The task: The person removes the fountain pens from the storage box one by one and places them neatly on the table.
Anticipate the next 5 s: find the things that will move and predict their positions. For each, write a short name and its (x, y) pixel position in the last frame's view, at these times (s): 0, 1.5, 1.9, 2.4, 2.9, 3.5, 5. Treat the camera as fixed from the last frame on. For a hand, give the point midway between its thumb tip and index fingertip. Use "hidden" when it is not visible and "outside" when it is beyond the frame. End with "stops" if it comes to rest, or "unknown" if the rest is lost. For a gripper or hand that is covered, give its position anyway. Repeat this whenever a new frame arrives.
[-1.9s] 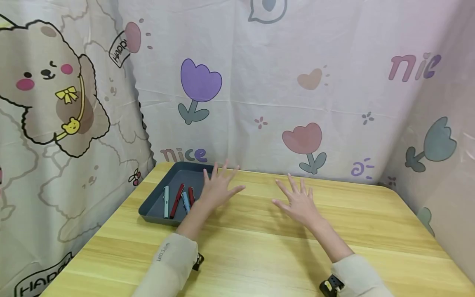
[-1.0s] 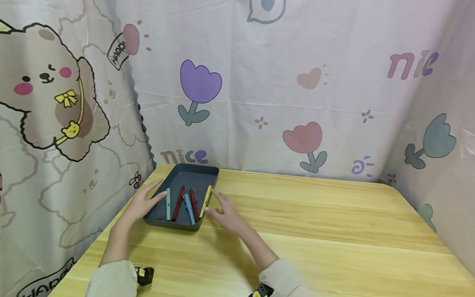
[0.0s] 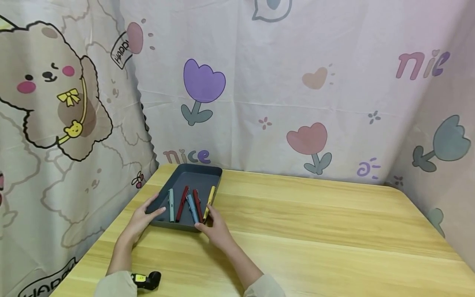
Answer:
dark gray storage box: (187, 197) (198, 200) (202, 201) (206, 203) (211, 204) (217, 205) (228, 207)
pale green fountain pen: (171, 205) (183, 209) (186, 211) (190, 212) (195, 212) (200, 214) (212, 216)
dark red fountain pen: (182, 204) (193, 207) (197, 209) (200, 209) (205, 210) (211, 212) (222, 215)
left hand: (153, 201) (164, 207) unknown
right hand: (196, 214) (211, 218) (214, 219) (219, 221) (224, 222) (231, 224) (245, 227)

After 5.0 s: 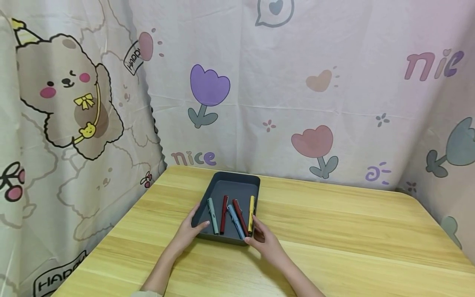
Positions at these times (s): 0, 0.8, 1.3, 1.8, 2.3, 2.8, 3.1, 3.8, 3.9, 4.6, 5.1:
dark gray storage box: (229, 207) (232, 208) (233, 208) (237, 209) (237, 209) (241, 210) (245, 211) stops
pale green fountain pen: (213, 215) (217, 216) (217, 217) (220, 217) (221, 218) (225, 218) (229, 219) (233, 221) stops
dark red fountain pen: (223, 214) (227, 215) (228, 215) (231, 216) (230, 216) (234, 217) (240, 218) (244, 220) (245, 220) (245, 216) (237, 213)
right hand: (245, 228) (249, 229) (250, 230) (254, 231) (254, 231) (259, 233) (264, 234) (269, 237) stops

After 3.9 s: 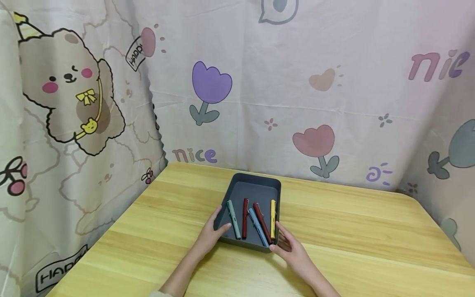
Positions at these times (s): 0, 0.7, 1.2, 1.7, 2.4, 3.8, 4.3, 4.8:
dark red fountain pen: (245, 219) (245, 209) (229, 208) stops
left hand: (220, 216) (223, 203) (224, 203) (223, 203) (220, 200) unknown
right hand: (269, 235) (269, 234) (270, 234) (267, 214) (230, 208) (223, 219) stops

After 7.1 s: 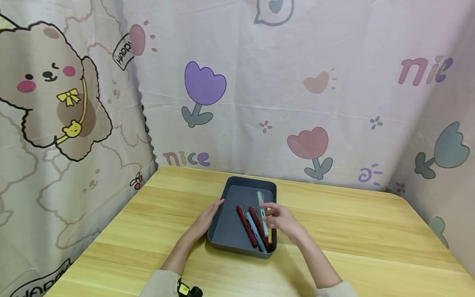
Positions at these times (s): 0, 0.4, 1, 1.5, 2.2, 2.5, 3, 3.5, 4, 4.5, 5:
pale green fountain pen: (263, 214) (280, 212) (287, 216) (288, 221) stops
right hand: (258, 214) (276, 213) (283, 218) (283, 223) (280, 227) stops

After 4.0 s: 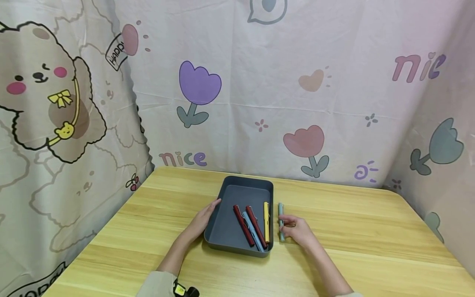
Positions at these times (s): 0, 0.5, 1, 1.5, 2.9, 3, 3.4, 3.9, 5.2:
dark red fountain pen: (243, 225) (243, 225) (243, 225) (243, 225) (243, 225) (243, 225) (243, 225) (242, 225) (231, 227)
right hand: (276, 226) (275, 227) (275, 227) (276, 227) (262, 216) (258, 216) (244, 220) (237, 225) (226, 227)

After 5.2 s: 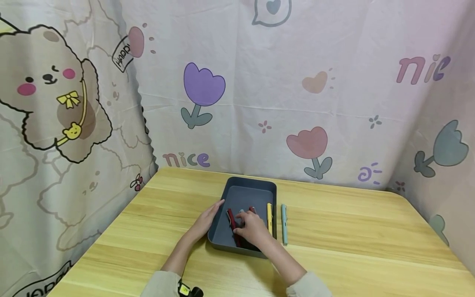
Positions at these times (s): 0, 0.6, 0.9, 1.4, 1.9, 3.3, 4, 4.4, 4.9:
dark red fountain pen: (235, 228) (234, 227) (235, 227) (237, 226) (237, 226) (268, 218) (286, 217) (292, 216) (293, 219)
right hand: (230, 227) (226, 230) (227, 229) (228, 227) (228, 229) (261, 217) (279, 215) (286, 215) (288, 218)

